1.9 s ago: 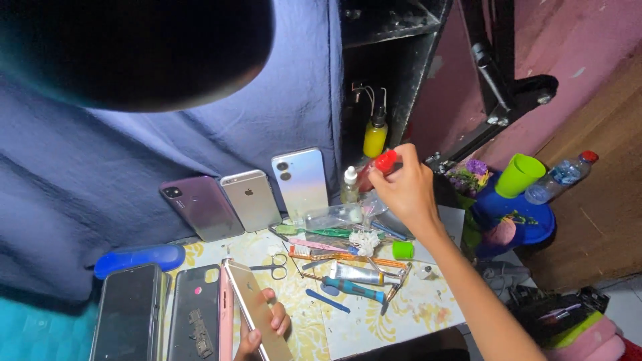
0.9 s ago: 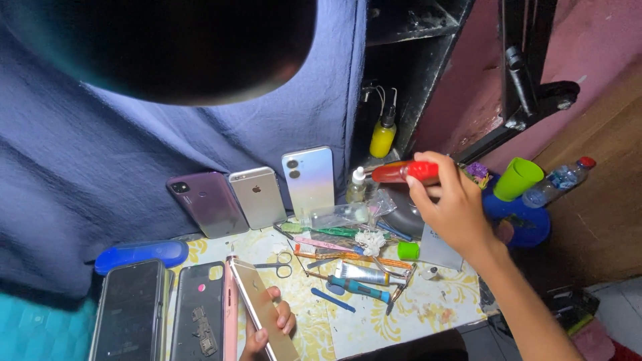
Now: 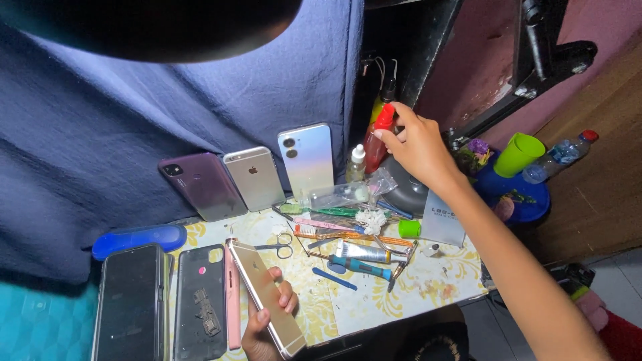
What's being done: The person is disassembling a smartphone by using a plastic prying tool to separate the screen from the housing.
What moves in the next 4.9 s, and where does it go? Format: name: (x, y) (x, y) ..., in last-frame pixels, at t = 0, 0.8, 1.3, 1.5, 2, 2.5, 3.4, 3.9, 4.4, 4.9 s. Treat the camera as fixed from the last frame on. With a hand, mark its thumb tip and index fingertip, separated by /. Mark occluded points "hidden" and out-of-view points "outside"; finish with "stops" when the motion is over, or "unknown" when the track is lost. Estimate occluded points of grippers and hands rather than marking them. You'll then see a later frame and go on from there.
white and gold iPhone: (266, 299) hidden hidden hidden (282, 294) (285, 283) (286, 303) (286, 303) (286, 303) (289, 298)
small metal SIM ejector pin: hidden hidden hidden hidden hidden (321, 268) (311, 275) (300, 304) (306, 302) hidden
right hand: (379, 131)/(386, 105) (407, 107)/(401, 94) (423, 0)/outside outside (339, 226)/(337, 226) (329, 270)/(326, 263) (320, 286)/(320, 284) (307, 302)/(297, 305) (312, 298)/(304, 299) (331, 311)/(325, 310)

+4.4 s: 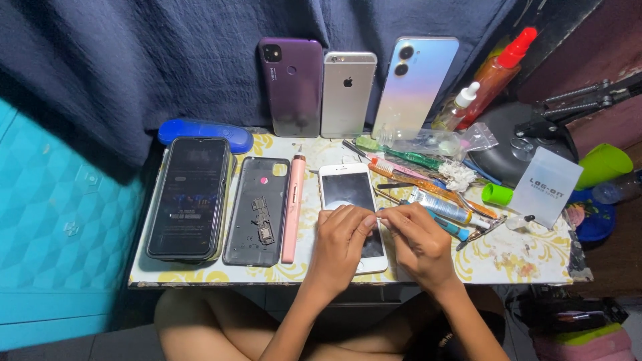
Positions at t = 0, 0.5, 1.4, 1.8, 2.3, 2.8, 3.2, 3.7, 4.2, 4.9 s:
white and gold iPhone: (353, 218) (354, 217) (363, 200) (324, 233) (360, 235) (354, 246) stops
small metal SIM ejector pin: (379, 220) hidden hidden (417, 195) (414, 191) (398, 226) (382, 220) (387, 227) (392, 232) (387, 229)
left hand: (371, 213)/(377, 229) (344, 237)/(325, 206) (347, 200)/(330, 182) (322, 193)/(373, 192) (364, 211)/(353, 180) (364, 223)/(361, 184) (363, 224)/(361, 187) (365, 223)/(351, 183) (371, 226)/(362, 189) (369, 224)/(360, 185)
right hand: (386, 217)/(377, 216) (398, 239)/(386, 240) (402, 213)/(389, 214) (436, 201)/(426, 187) (421, 200)/(420, 194) (404, 229)/(406, 225) (394, 234)/(399, 231) (394, 230)/(396, 228) (399, 234)/(406, 235) (395, 229)/(402, 234)

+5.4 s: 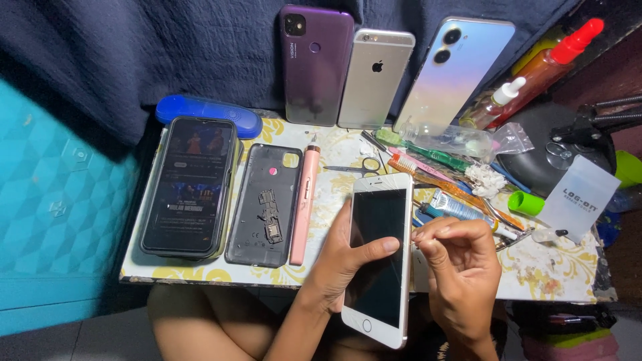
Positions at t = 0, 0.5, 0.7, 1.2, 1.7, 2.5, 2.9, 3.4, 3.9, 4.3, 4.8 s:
white and gold iPhone: (378, 260) (380, 258) (380, 258) (378, 259) (379, 260) (384, 265) (382, 264) (388, 270) stops
small metal SIM ejector pin: (414, 244) (421, 249) (423, 248) (418, 247) (417, 248) (425, 261) (422, 258) (427, 271) (430, 277) (439, 275) (429, 270)
left hand: (398, 241)/(385, 189) (401, 241)/(383, 191) (399, 241)/(382, 192) (399, 242)/(382, 192) (401, 243)/(382, 189) (411, 253)/(387, 195) (408, 251)/(388, 199) (417, 263)/(395, 205) stops
right hand: (425, 240)/(441, 239) (437, 255)/(438, 256) (434, 255)/(445, 260) (428, 249)/(445, 264) (430, 257)/(444, 261) (434, 264)/(448, 272) (427, 258)/(438, 268) (438, 284)/(444, 290) (455, 277)/(433, 291) (451, 272)/(439, 287) (455, 283)/(435, 276)

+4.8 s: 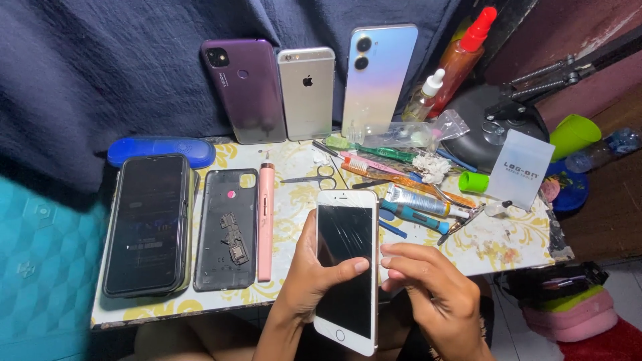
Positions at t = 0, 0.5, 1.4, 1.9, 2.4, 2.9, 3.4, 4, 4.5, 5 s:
small metal SIM ejector pin: (381, 263) (384, 269) (391, 258) (378, 255) (378, 261) (377, 269) (376, 267) (389, 279) stops
left hand: (368, 260)/(345, 203) (369, 262)/(346, 214) (358, 250)/(338, 200) (358, 251)/(340, 202) (357, 254)/(343, 205) (361, 260)/(347, 214) (361, 261)/(347, 214) (361, 263)/(345, 208) (364, 265)/(347, 211) (367, 265)/(348, 209)
right hand: (407, 271)/(386, 268) (407, 270)/(386, 270) (397, 253)/(393, 248) (387, 259)/(398, 261) (389, 264)/(397, 267) (395, 270)/(392, 282) (398, 266)/(396, 285) (398, 277)/(401, 293) (404, 277)/(401, 297) (404, 270)/(401, 291)

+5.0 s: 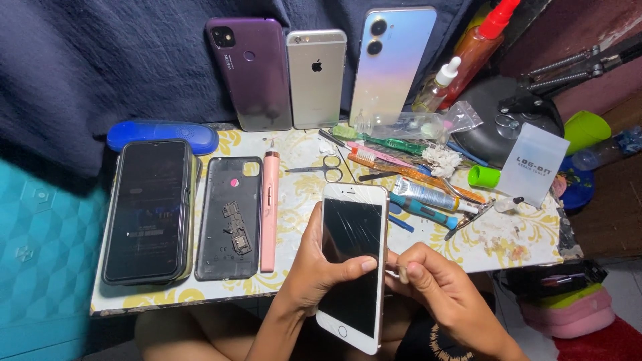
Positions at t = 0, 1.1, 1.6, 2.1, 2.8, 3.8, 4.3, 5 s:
white and gold iPhone: (352, 267) (333, 237) (335, 233) (339, 236) (334, 235) (338, 236) (356, 219) (334, 233)
SIM tray with card: (390, 275) hidden hidden hidden (371, 206) (377, 203) (228, 237) (215, 253)
left hand: (374, 260)/(354, 203) (351, 221)/(316, 181) (353, 216)/(312, 182) (359, 223)/(314, 193) (358, 218)/(296, 182) (356, 218)/(300, 188) (342, 224)/(324, 197) (334, 229)/(292, 194)
right hand: (410, 267)/(406, 287) (392, 177)/(400, 179) (376, 211)/(368, 209) (381, 214)/(376, 216) (376, 208)/(370, 208) (387, 201)/(384, 206) (231, 231)/(236, 234) (355, 192)/(349, 185)

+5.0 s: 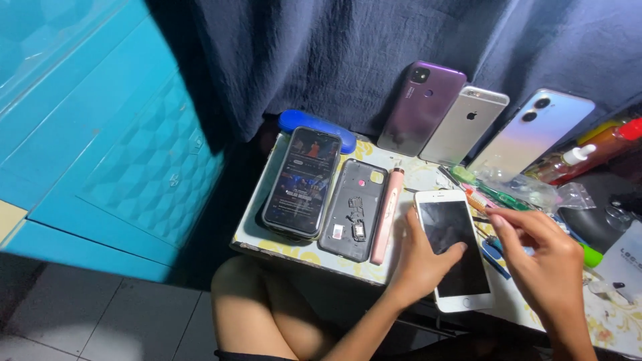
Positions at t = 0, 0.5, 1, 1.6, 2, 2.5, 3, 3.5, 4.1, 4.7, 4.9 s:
white and gold iPhone: (453, 250) (444, 239) (458, 240) (474, 247) (474, 247) (458, 241) (450, 233) (452, 231) (454, 236) stops
left hand: (461, 245)/(417, 207) (460, 229)/(414, 192) (473, 237)/(421, 194) (481, 244)/(456, 202) (477, 243)/(456, 204) (475, 249)/(464, 222) (452, 231)/(458, 223) (452, 232)/(457, 225) (474, 267)/(454, 229) (470, 262)/(447, 235) (466, 261)/(445, 234)
right hand: (497, 220)/(490, 213) (476, 267)/(468, 243) (481, 286)/(489, 271) (481, 296)/(503, 280) (481, 293)/(500, 276) (476, 306)/(491, 274) (497, 296)/(496, 279) (504, 285)/(502, 271) (499, 300)/(493, 268) (496, 293)/(491, 268) (498, 292)/(489, 268)

